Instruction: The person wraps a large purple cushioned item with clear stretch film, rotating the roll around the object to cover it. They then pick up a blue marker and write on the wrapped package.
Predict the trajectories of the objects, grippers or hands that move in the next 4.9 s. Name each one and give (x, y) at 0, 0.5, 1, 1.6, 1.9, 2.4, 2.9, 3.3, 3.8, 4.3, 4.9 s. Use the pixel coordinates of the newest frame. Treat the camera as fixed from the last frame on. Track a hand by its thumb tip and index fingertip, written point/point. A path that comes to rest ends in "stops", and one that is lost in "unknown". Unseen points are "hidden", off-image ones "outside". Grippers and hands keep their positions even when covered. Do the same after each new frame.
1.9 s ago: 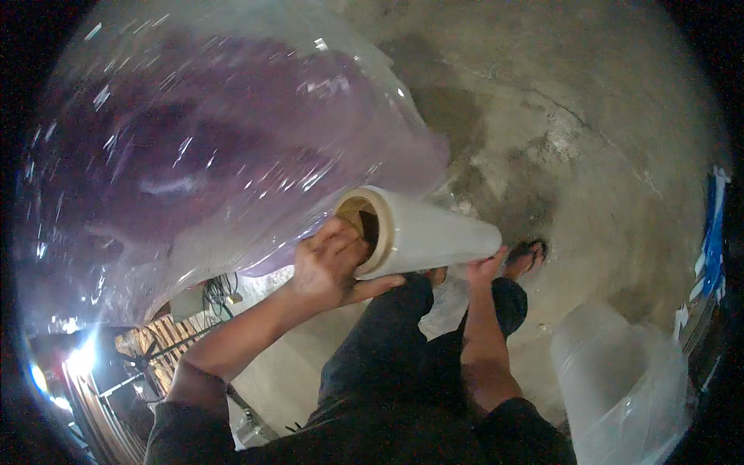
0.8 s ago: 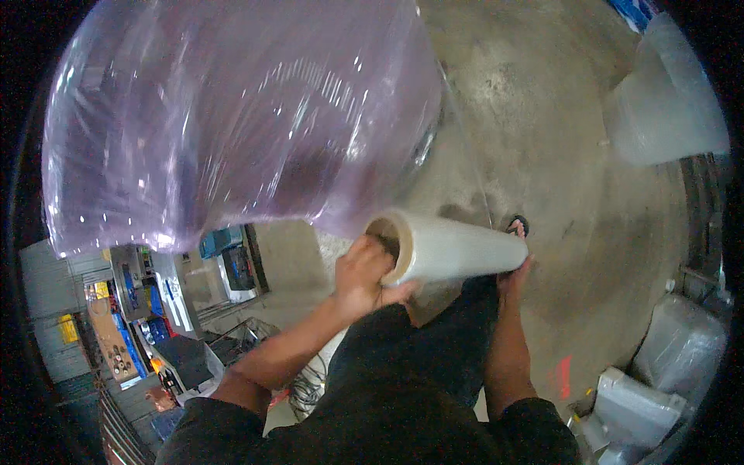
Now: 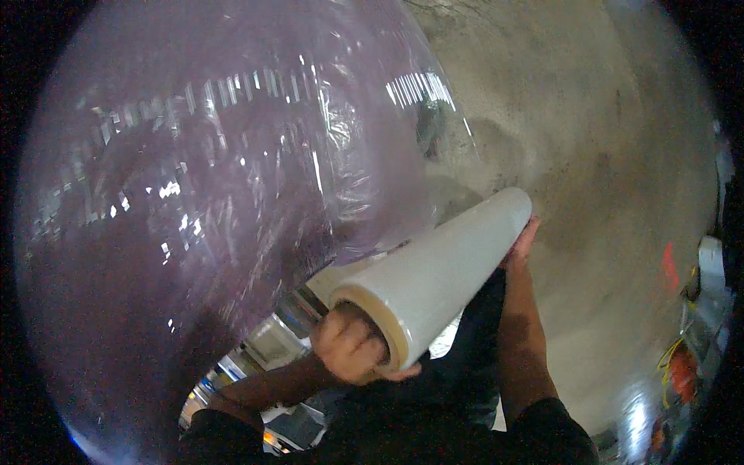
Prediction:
roll of clear stretch film: (439, 273) (410, 319) (331, 256) (297, 291) (281, 296) (253, 262) (249, 201) (245, 150) (229, 134) (218, 87) (236, 43)
left hand: (410, 356)/(378, 333) (363, 369)/(350, 344) (299, 310)/(297, 282) (248, 323)/(247, 303) (228, 322)/(227, 306) (202, 281)/(209, 271) (202, 219)/(208, 212) (197, 175)/(208, 172) (183, 135)/(193, 131) (182, 75)/(193, 74) (205, 24)/(215, 28)
right hand: (536, 211)/(516, 200) (484, 261)/(468, 245) (406, 259)/(400, 242) (373, 315)/(374, 294) (348, 324)/(350, 304) (313, 295)/(317, 279) (301, 223)/(303, 208) (277, 188)/(289, 180) (248, 177)/(259, 169) (221, 132)/(236, 125) (231, 85)/(246, 81)

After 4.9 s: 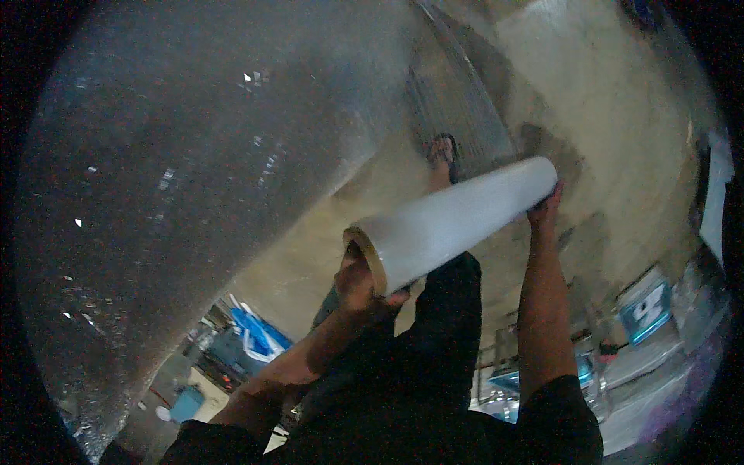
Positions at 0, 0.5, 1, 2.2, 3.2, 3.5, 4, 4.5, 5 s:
roll of clear stretch film: (453, 220) (345, 224) (313, 181) (235, 179) (198, 108) (194, 85) (188, 75) (173, 38) outside
left hand: (406, 296)/(380, 258) (320, 284)/(305, 251) (262, 246)/(254, 208) (182, 214)/(183, 190) (151, 140)/(155, 139) (142, 116)/(146, 116) (139, 86)/(141, 87) (129, 41)/(132, 41) outside
right hand: (561, 180)/(539, 169) (451, 193)/(438, 180) (414, 199)/(402, 181) (306, 218)/(309, 198) (251, 140)/(259, 127) (226, 111)/(239, 100) (200, 105)/(209, 96) (178, 69)/(192, 62) (193, 20)/(209, 15)

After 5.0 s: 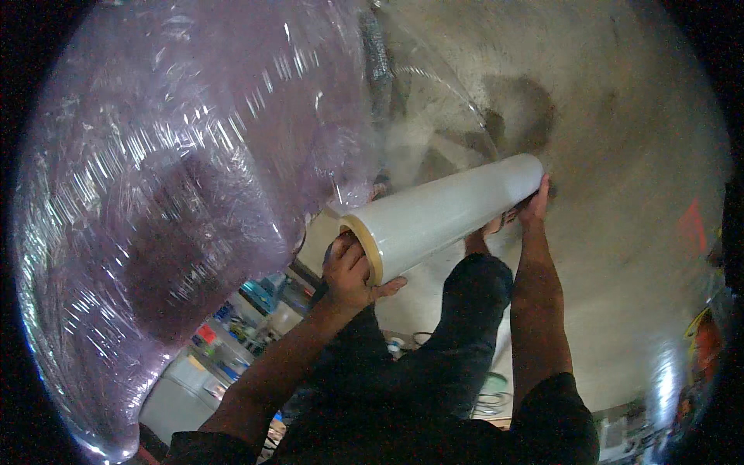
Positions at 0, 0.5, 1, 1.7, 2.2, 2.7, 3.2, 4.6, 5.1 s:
roll of clear stretch film: (445, 210) (438, 197) (385, 207) (357, 195) (361, 184) (349, 204) (292, 198) (259, 171) (245, 166)
left hand: (403, 279)/(378, 246) (409, 257)/(399, 222) (370, 244)/(370, 220) (327, 226)/(327, 205) (337, 221)/(335, 206) (314, 251)/(310, 237) (261, 237)/(260, 230) (226, 202)/(229, 194) (218, 184)/(226, 179)
right hand: (548, 172)/(528, 166) (538, 178)/(526, 167) (458, 193)/(448, 182) (409, 223)/(408, 208) (407, 219)/(405, 207) (375, 234)/(378, 220) (338, 217)/(341, 202) (290, 196)/(301, 188) (307, 214)/(313, 214)

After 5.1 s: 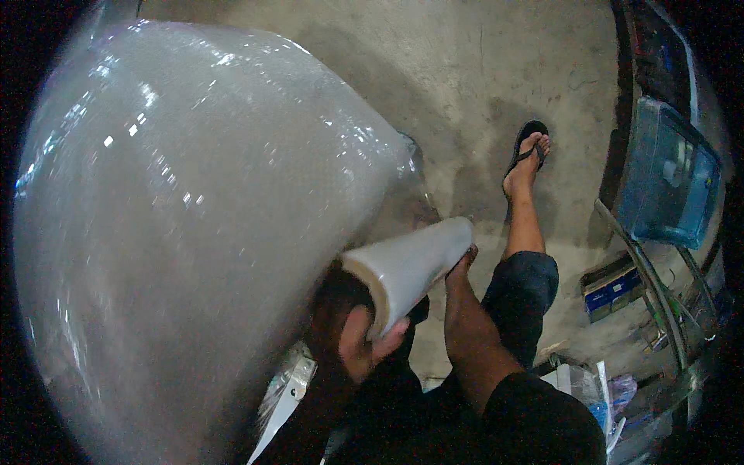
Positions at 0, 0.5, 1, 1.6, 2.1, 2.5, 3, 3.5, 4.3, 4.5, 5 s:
roll of clear stretch film: (407, 265) (419, 208) (419, 236) (364, 275) (403, 234) (411, 244) (287, 252) (304, 257) (217, 254) (201, 249) (154, 232)
left hand: (397, 325)/(375, 300) (411, 282)/(388, 263) (407, 321)/(385, 301) (359, 343)/(352, 330) (410, 322)/(396, 287) (415, 323)/(433, 300) (278, 327)/(278, 325) (273, 332)/(273, 329) (175, 313)/(178, 302) (160, 303)/(161, 294) (109, 269)/(110, 262)
right hand: (537, 139)/(545, 136) (497, 218)/(481, 209) (480, 245)/(466, 232) (433, 257)/(424, 239) (398, 253)/(393, 235) (406, 250)/(400, 229) (336, 236)/(336, 219) (309, 248)/(314, 232) (243, 257)/(254, 244) (226, 255)/(238, 244) (174, 238)/(184, 226)

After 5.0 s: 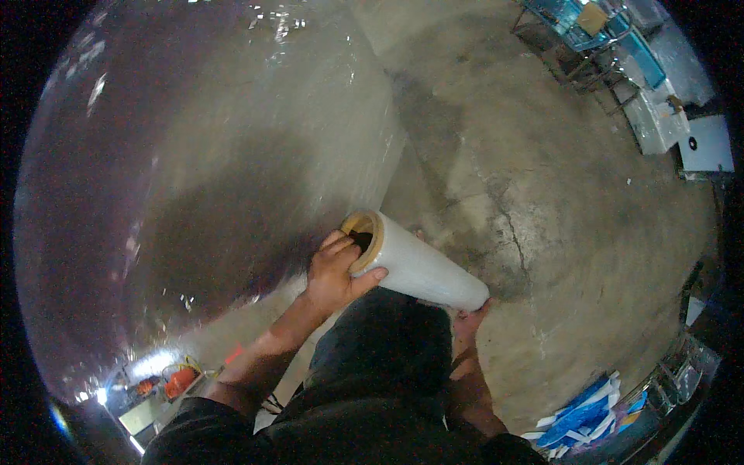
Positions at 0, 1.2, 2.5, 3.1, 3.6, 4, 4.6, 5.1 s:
roll of clear stretch film: (416, 265) (353, 308) (183, 263) (163, 209) (134, 189) (126, 148) (167, 41) hidden
left hand: (382, 277)/(361, 257) (322, 345)/(346, 319) (115, 257)/(124, 246) (102, 197)/(110, 190) (98, 147)/(104, 154) (88, 116)/(92, 121) outside outside
right hand: (493, 300)/(477, 288) (347, 326)/(347, 306) (204, 265)/(217, 254) (185, 215)/(199, 204) (174, 160)/(191, 161) (170, 130)/(184, 138) (141, 61)/(143, 77) unknown

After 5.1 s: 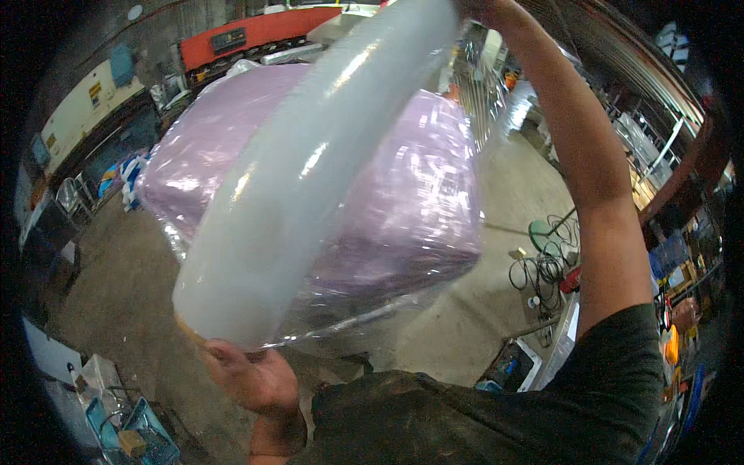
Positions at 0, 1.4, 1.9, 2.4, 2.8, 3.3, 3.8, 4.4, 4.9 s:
roll of clear stretch film: (308, 163) (197, 163) (225, 200) (229, 193) (180, 139) (202, 180) (220, 190) (234, 209) (257, 228)
left hand: (229, 353)/(178, 349) (139, 256)/(133, 239) (183, 77)/(191, 69) (250, 64)/(274, 64) (260, 63)/(275, 77) (235, 107)/(244, 116) (253, 124)/(258, 132) (259, 151)/(257, 159) (286, 183)/(283, 188)
right hand: outside (254, 58)/(267, 62) (253, 46)/(265, 36) (59, 152)/(70, 175) (93, 240)/(100, 270) (165, 285)/(172, 296) (179, 285)/(188, 292) (214, 283)/(216, 290) (239, 286)/(236, 293)

